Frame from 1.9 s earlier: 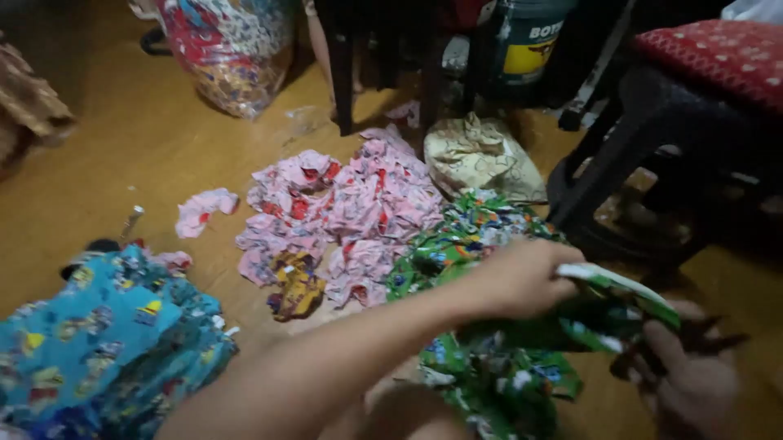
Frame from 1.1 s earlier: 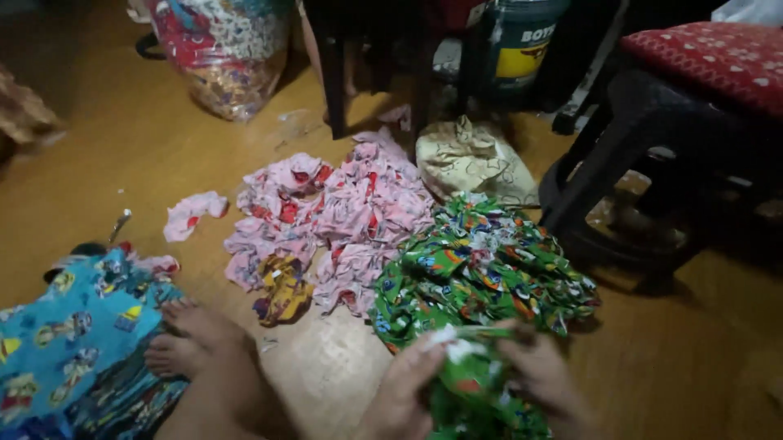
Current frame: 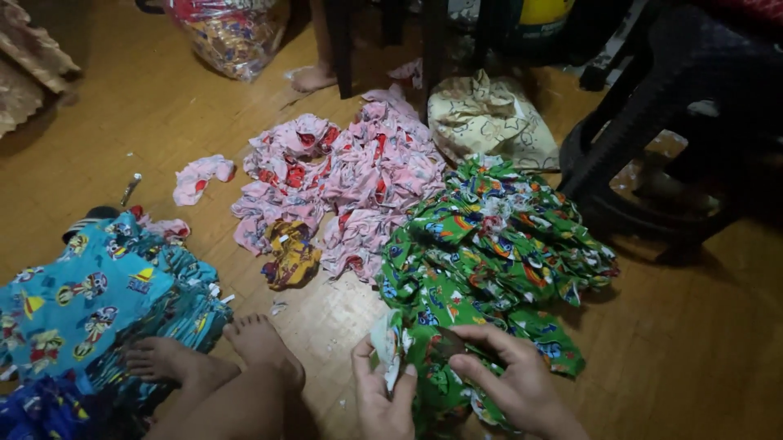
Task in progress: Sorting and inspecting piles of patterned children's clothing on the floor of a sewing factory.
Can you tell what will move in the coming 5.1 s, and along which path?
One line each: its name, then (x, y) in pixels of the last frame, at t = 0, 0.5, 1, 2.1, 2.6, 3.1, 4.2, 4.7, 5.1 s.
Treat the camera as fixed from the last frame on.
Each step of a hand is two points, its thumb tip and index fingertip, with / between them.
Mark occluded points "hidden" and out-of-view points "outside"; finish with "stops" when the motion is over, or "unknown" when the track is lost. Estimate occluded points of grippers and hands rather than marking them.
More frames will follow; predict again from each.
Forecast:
green cartoon-print shirt: (428, 373) (432, 367) (441, 375) (448, 370) (513, 354) (387, 344) outside outside outside
dark thread snips: (455, 345) (461, 347) (477, 348) (484, 337) (687, 266) (498, 264) hidden hidden (375, 427)
left hand: (410, 375)/(384, 334) (410, 370)/(386, 340) (423, 360)/(396, 330) (430, 361)/(401, 335) outside/(389, 418) (337, 327)/(372, 334) outside outside outside
right hand: (457, 366)/(450, 339) (453, 365)/(448, 338) (469, 368)/(467, 334) (477, 353)/(471, 328) (642, 255)/(636, 251) (486, 291)/(484, 249) (322, 423)/(320, 391) outside outside

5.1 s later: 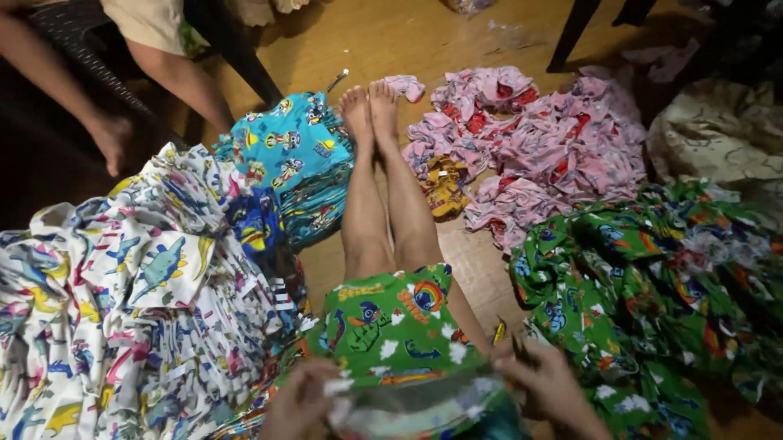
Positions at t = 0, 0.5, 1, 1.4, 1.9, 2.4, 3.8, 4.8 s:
green cartoon-print shirt: (394, 348) (400, 361) (402, 367) (398, 358) (398, 364) (402, 365) (403, 350) (341, 314)
dark thread snips: (519, 352) (497, 319) (481, 294) (483, 287) (493, 286) (485, 293) hidden hidden
left hand: (332, 394)/(327, 365) (326, 428)/(338, 414) (338, 327)/(333, 328) (331, 327)/(325, 328) (315, 324)/(309, 325) (315, 320)/(320, 321) (354, 356)/(344, 328) (376, 359)/(379, 327)
right hand: (500, 362)/(494, 354) (523, 423)/(486, 398) (473, 289)/(473, 302) (472, 290)/(472, 296) (471, 290)/(472, 289) (474, 287)/(471, 300) (515, 286)/(519, 274) (505, 328)/(495, 325)

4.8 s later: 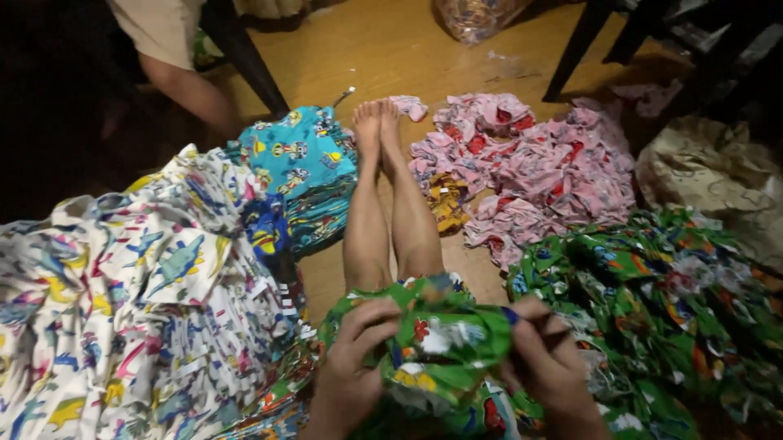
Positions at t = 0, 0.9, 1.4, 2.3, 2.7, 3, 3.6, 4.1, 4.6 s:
green cartoon-print shirt: (440, 348) (378, 360) (395, 373) (405, 369) (390, 370) (386, 376) (378, 353) stops
dark thread snips: hidden (424, 336) (438, 335) hidden hidden (434, 328) (430, 352) (425, 350) (418, 347)
left hand: (393, 359)/(397, 327) (384, 382)/(384, 383) (383, 360)/(372, 352) (392, 378)/(380, 348) (354, 356)/(362, 339) (356, 372)/(360, 363) (380, 353)/(350, 334) (389, 358)/(363, 338) (388, 356)/(364, 343)
right hand: (520, 329)/(510, 326) (402, 352)/(400, 339) (416, 346)/(404, 334) (420, 339)/(413, 334) (409, 360)/(405, 347) (411, 336)/(401, 322) (418, 368)/(419, 337) (417, 357)/(420, 340) (413, 360)/(416, 340)

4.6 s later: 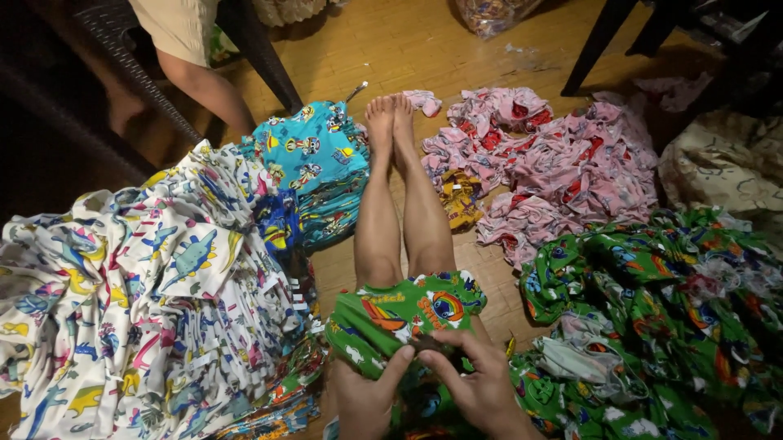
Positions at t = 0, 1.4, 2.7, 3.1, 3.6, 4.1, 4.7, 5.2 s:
green cartoon-print shirt: (391, 348) (412, 393) (431, 384) (424, 363) (401, 351) stops
dark thread snips: (434, 346) (441, 346) hidden (473, 307) (447, 313) (439, 349) (455, 344) (461, 345)
left hand: (404, 354)/(380, 339) (371, 330)/(404, 345) (422, 396)/(417, 373) (392, 375)/(395, 379) (392, 355)/(378, 326) (397, 355)/(396, 352) (397, 352)/(396, 355) (400, 352)/(404, 355)
right hand: (429, 358)/(432, 338) (420, 374)/(415, 337) (449, 362)/(444, 351) (456, 321)/(448, 302) (443, 337)/(446, 295) (431, 362)/(434, 334) (438, 358)/(439, 337) (443, 350)/(443, 332)

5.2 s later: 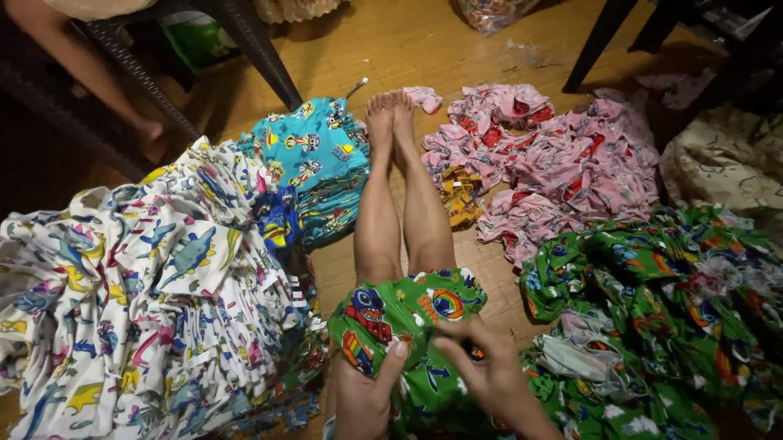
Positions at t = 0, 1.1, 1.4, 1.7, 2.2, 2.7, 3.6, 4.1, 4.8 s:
green cartoon-print shirt: (404, 345) (415, 353) (411, 338) (408, 330) (423, 307) (426, 246) (409, 286) (413, 358) (410, 356)
dark thread snips: (459, 342) hidden hidden hidden hidden (550, 171) (602, 192) (540, 244) (497, 281)
left hand: (397, 349)/(401, 352) (364, 317)/(350, 285) (358, 354)/(358, 351) (406, 387)/(395, 378) (368, 351)/(376, 340) (305, 224)/(316, 215) (283, 272)/(288, 249) (331, 370)/(338, 369) (332, 315)/(329, 318)
right hand: (441, 347)/(440, 329) (494, 275)/(493, 256) (489, 338)/(485, 322) (429, 382)/(446, 366) (497, 287)/(489, 267) (542, 194)/(536, 182) (559, 210)/(546, 205) (509, 351)/(511, 349) (482, 285)/(485, 288)

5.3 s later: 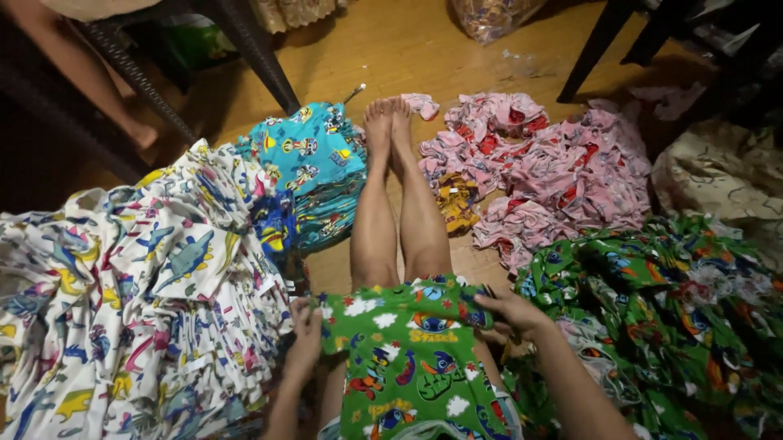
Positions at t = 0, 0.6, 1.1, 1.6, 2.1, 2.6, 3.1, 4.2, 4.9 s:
green cartoon-print shirt: (410, 361) (406, 348) (416, 343) (408, 293) stops
green cartoon-print shirt: hidden hidden (554, 282) (564, 266) (452, 351) (434, 359) (423, 360) (410, 371) (385, 341)
dark thread snips: (489, 293) hidden hidden hidden (548, 314) (483, 326) (542, 297) (472, 332) (446, 319)
left hand: (318, 310)/(308, 297) (332, 334)/(315, 311) (462, 429)/(474, 412) (417, 393)/(423, 388) (419, 336)/(418, 321) (408, 362)/(411, 346) (394, 332)/(403, 324) (379, 355)/(388, 337) (391, 344)/(382, 328)
right hand: (480, 299)/(483, 312) (502, 281)/(498, 274) (469, 302)/(465, 279) (557, 273)/(553, 275) (526, 308)/(512, 300) (469, 331)/(469, 320) (539, 313)/(538, 285) (446, 354)/(447, 340) (432, 329)/(434, 297)

